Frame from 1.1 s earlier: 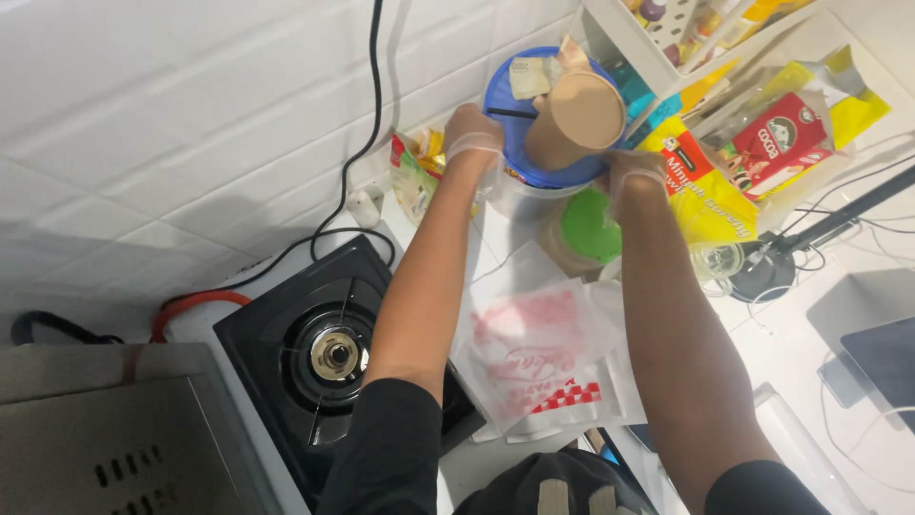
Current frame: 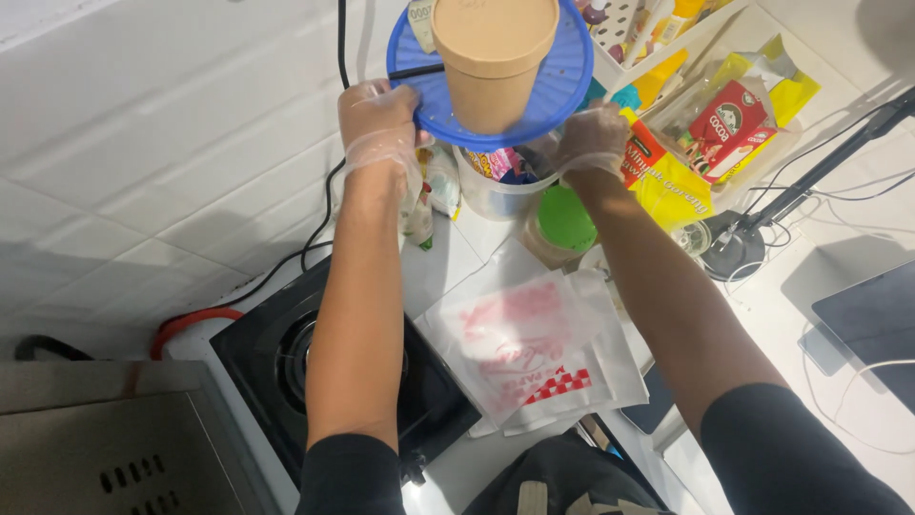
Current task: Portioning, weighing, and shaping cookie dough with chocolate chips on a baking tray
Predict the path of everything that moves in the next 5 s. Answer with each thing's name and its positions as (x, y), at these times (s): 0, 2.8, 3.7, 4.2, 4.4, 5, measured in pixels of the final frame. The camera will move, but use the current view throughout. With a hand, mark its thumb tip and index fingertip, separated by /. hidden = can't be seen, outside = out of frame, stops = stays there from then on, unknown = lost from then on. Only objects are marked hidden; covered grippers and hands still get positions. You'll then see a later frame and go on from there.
left hand: (409, 107)/(395, 112) outside outside outside outside outside
right hand: (534, 131)/(594, 133) outside outside outside outside outside

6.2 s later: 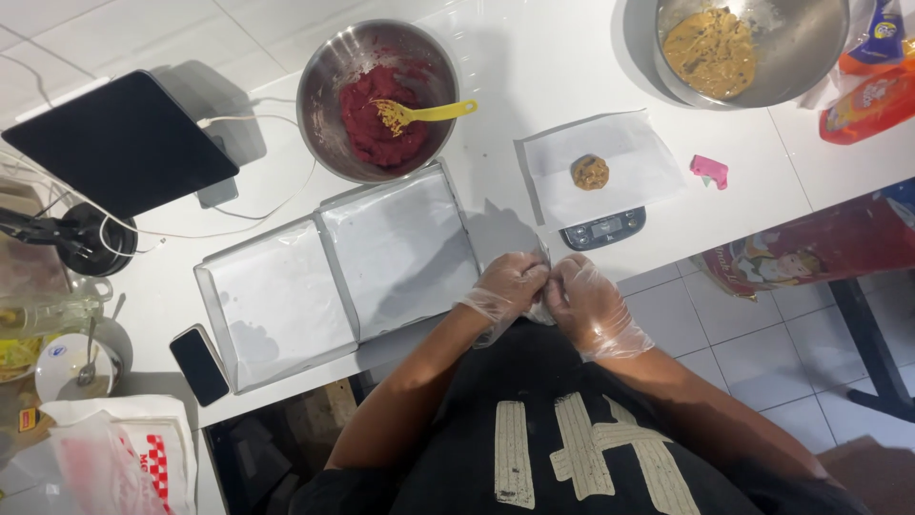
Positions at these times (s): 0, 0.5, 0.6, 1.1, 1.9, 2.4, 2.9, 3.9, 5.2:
silver foil pouch of chocolate chips: (543, 283) (547, 265) (552, 265) (584, 259) (477, 332) (388, 365) (354, 321) (376, 300) (407, 293)
left hand: (548, 271)/(544, 287) (563, 276)/(546, 295) (552, 274)/(537, 295) (567, 267)/(550, 285) (438, 339)/(417, 366) (286, 394)/(280, 387) (329, 330)/(320, 297) (241, 371)/(227, 346) (260, 349)/(255, 322)
right hand: (550, 282)/(557, 282) (549, 268)/(566, 285) (562, 263)/(578, 278) (611, 279)/(629, 250) (453, 330)/(477, 285) (367, 380)/(381, 337) (362, 350)/(365, 308) (400, 321)/(407, 294) (425, 326)/(429, 288)

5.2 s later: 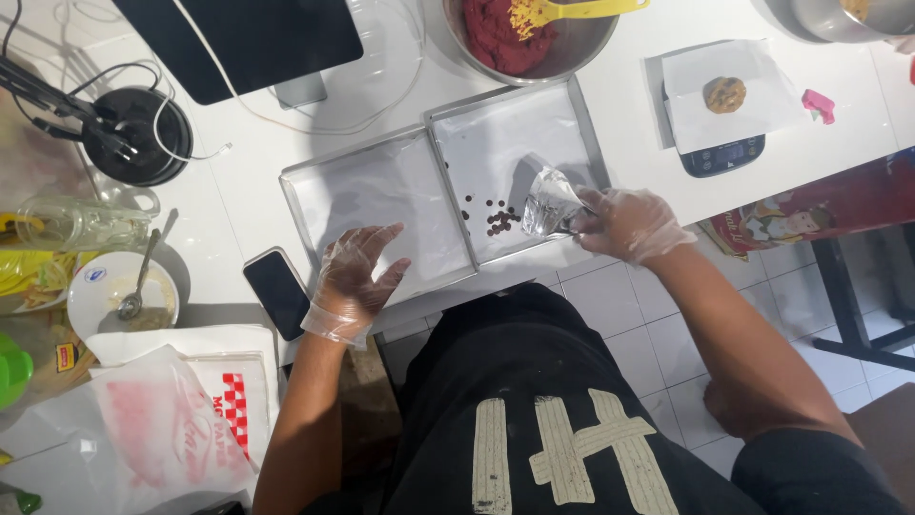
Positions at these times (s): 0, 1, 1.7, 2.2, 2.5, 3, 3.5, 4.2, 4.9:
silver foil pouch of chocolate chips: (558, 205) (708, 128) outside stops
round cookie dough ball: (723, 94) (723, 94) (723, 94) (708, 103) (734, 85) (800, 77) (501, 213) (384, 261) (407, 248)
left hand: (407, 258)/(402, 227) (555, 216)/(555, 171) (575, 225)/(556, 198) (711, 176)/(705, 137) (709, 180)/(694, 142) (709, 105)/(715, 93) (451, 193)/(504, 163) (332, 238)/(390, 217) (356, 217)/(422, 203)
right hand: (582, 239)/(582, 200) (704, 106)/(757, 73) outside (705, 127)/(704, 79) (724, 102)/(725, 65) (777, 99)/(791, 49) (602, 187)/(591, 173) (527, 215)/(529, 209) (535, 210)/(529, 205)

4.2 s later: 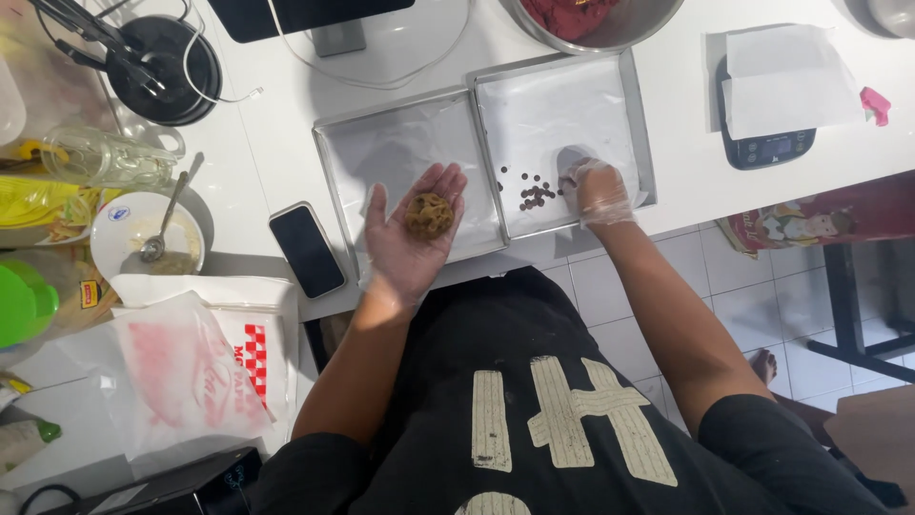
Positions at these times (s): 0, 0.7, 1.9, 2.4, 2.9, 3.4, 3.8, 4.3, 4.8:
round cookie dough ball: (427, 216) (454, 204) (448, 209) (461, 202) (517, 210) (515, 215) (516, 218) (513, 211) (452, 191)
left hand: (376, 186)/(438, 170) (405, 166)/(474, 157) (396, 173)/(463, 161) (408, 163)/(479, 154) (470, 158)/(549, 153) (477, 163)/(549, 159) (479, 159)/(543, 165) (473, 159)/(536, 163) (399, 147)/(474, 133)
right hand: (560, 186)/(563, 180) (570, 181)/(565, 175) (563, 182)/(562, 184) (570, 184)/(563, 176) (539, 222)/(542, 206) (537, 216)/(541, 200) (523, 207)/(520, 198) (545, 194)/(532, 186) (571, 194)/(572, 190)

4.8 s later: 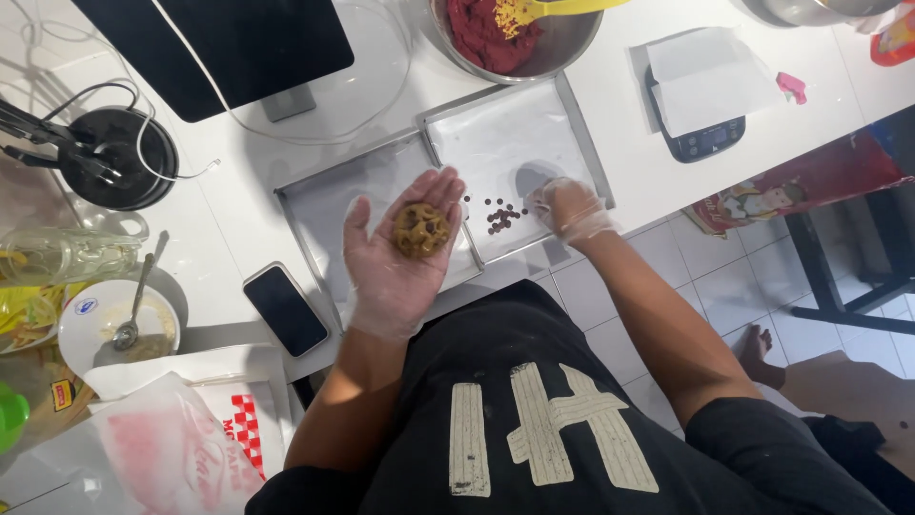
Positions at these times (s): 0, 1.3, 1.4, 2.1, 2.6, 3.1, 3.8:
round cookie dough ball: (420, 230) (465, 228) (471, 230) (526, 208) (542, 113) (548, 97) (534, 105)
left hand: (363, 198)/(432, 173) (417, 193)/(473, 167) (419, 190)/(487, 166) (473, 169)/(541, 157) (453, 165)/(497, 157) (471, 188)/(494, 175) (533, 176)/(517, 130)
right hand: (538, 209)/(538, 205) (503, 263)/(502, 226) (513, 274)/(539, 193) (486, 212)/(501, 166) (525, 111)/(536, 95) (530, 101)/(557, 76) (536, 127)/(536, 91)

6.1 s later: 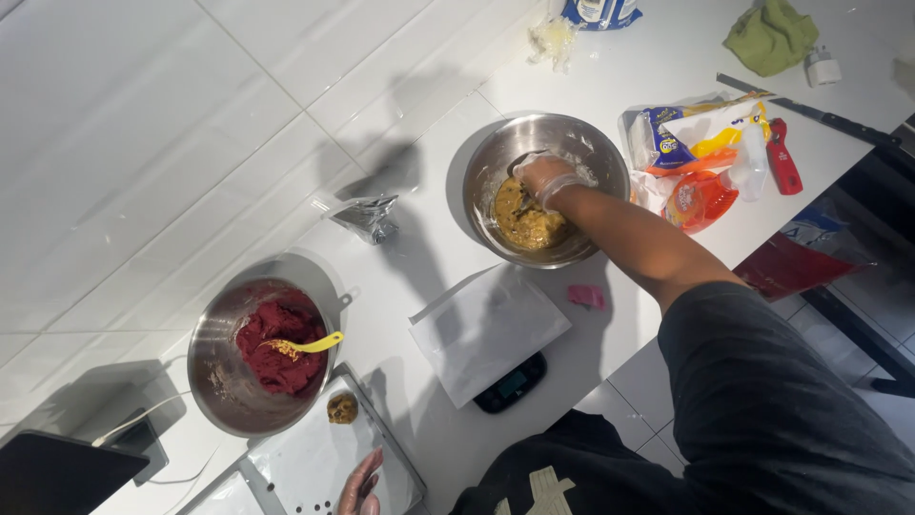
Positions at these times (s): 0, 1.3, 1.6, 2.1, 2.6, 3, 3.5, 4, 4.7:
lump of cookie dough: hidden hidden hidden hidden hidden (587, 149) (578, 160) (597, 135) (585, 118)
left hand: (374, 494)/(374, 455) (390, 468)/(396, 434) (383, 486)/(390, 449) outside/(374, 475) (369, 500)/(376, 459) (369, 491)/(378, 451) (369, 495)/(379, 454) (367, 483)/(379, 443) (366, 478)/(380, 443)
right hand: (543, 183)/(524, 181) (554, 160)/(556, 168) (567, 195)/(567, 171) (589, 176)/(561, 162) (580, 192)/(549, 166) (610, 109)/(584, 128) (578, 123)/(577, 137) (639, 101)/(577, 120) (605, 80)/(577, 100)

